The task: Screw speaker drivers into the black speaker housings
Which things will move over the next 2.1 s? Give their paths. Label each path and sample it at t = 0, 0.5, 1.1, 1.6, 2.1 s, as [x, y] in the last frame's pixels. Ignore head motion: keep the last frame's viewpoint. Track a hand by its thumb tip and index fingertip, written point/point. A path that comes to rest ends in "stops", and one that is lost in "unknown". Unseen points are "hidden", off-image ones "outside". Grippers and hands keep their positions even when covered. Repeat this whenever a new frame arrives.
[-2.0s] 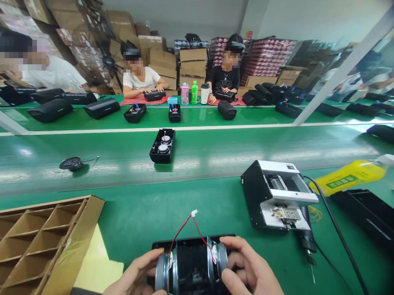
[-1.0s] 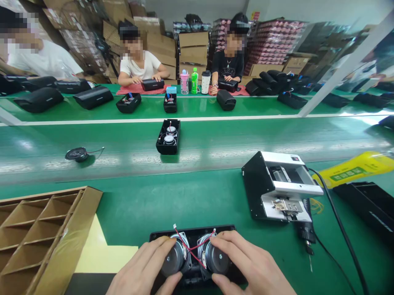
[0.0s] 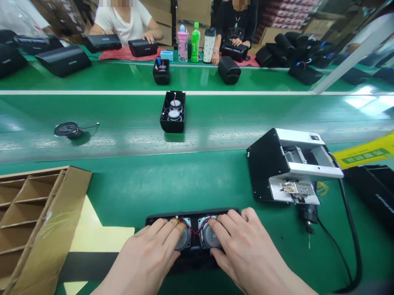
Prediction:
left hand: [173, 241]/[184, 229] [179, 244]/[184, 231] stops

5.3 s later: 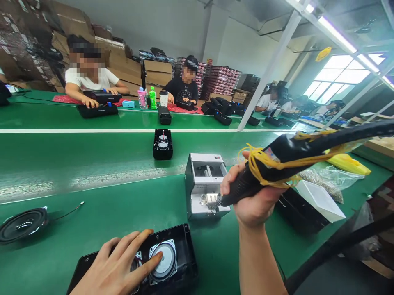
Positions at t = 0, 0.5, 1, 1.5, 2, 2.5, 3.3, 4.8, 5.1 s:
black electric screwdriver with yellow cord: [268, 168] [260, 172] [243, 196] [216, 174] [203, 175] [187, 181] [188, 195] [258, 171] [263, 194]
black speaker housing: [139, 266] [139, 266] [139, 266] [139, 266] [139, 266] [139, 266] [139, 266] [139, 266] [161, 274]
left hand: [141, 280]/[162, 255] [145, 291]/[160, 249] [151, 276]/[165, 248] [158, 269]/[168, 246] [160, 268]/[168, 247] [157, 268]/[171, 241] [156, 267]/[169, 244] outside/[154, 264] outside/[166, 268]
right hand: [288, 181]/[241, 160] [276, 184]/[232, 157] [288, 193]/[223, 166] [215, 199]/[183, 212] [208, 195]/[176, 213] [194, 207]/[169, 212] [197, 213]/[171, 234] [282, 180]/[236, 160] [307, 205]/[246, 163]

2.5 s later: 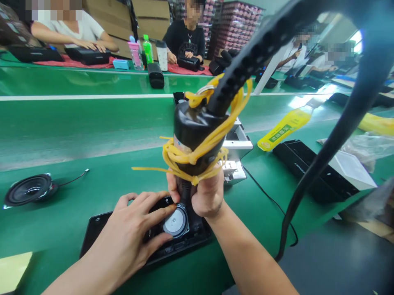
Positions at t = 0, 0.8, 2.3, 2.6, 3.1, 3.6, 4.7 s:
black electric screwdriver with yellow cord: [196, 147] [195, 159] [313, 116] [322, 151] hidden [166, 169] [152, 182]
black speaker housing: [149, 234] [149, 234] [149, 234] [161, 238] [161, 237] [161, 235] [159, 235]
left hand: [168, 228]/[180, 207] [167, 228]/[178, 209] [137, 256]/[165, 226] [152, 265]/[177, 229] [160, 270]/[177, 229] [162, 269]/[176, 228] [156, 270]/[176, 229]
right hand: [210, 169]/[176, 178] [214, 178]/[179, 201] outside/[275, 105] unknown

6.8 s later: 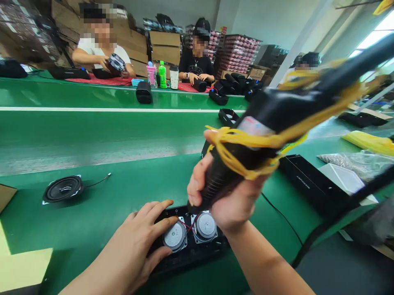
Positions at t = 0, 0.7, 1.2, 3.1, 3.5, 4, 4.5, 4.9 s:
black electric screwdriver with yellow cord: [243, 152] [202, 152] [190, 158] [312, 137] [288, 132] [156, 165] [147, 170] [141, 177]
right hand: [270, 164]/[204, 190] [213, 168]/[182, 180] [204, 175]/[175, 188] [364, 142]/[280, 125] unknown

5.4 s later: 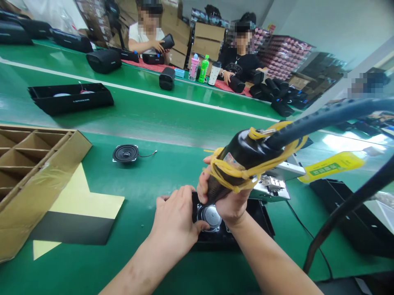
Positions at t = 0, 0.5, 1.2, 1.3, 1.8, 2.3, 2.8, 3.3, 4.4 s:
black electric screwdriver with yellow cord: [237, 164] [228, 166] outside outside outside [380, 217] [330, 211] [326, 214] hidden
black speaker housing: [223, 223] [223, 223] [226, 220] [221, 220] [214, 219] [212, 218] stops
left hand: [200, 222]/[194, 205] [198, 222]/[196, 204] [221, 247]/[238, 214] [211, 243]/[237, 216] [205, 230]/[231, 216] [211, 235]/[230, 213] [212, 240]/[228, 214] [215, 239]/[229, 215] [203, 231]/[229, 214]
right hand: [247, 176]/[207, 164] [248, 177]/[203, 165] outside/[352, 154] outside/[347, 161] outside outside/[380, 185] outside/[325, 186] [371, 237]/[310, 196] unknown

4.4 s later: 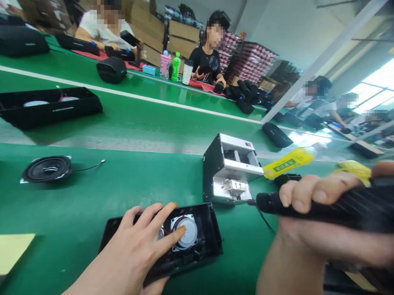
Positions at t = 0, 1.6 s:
black speaker housing: [163, 243] [131, 254]
left hand: [152, 261]/[184, 232] [161, 278]/[178, 232]

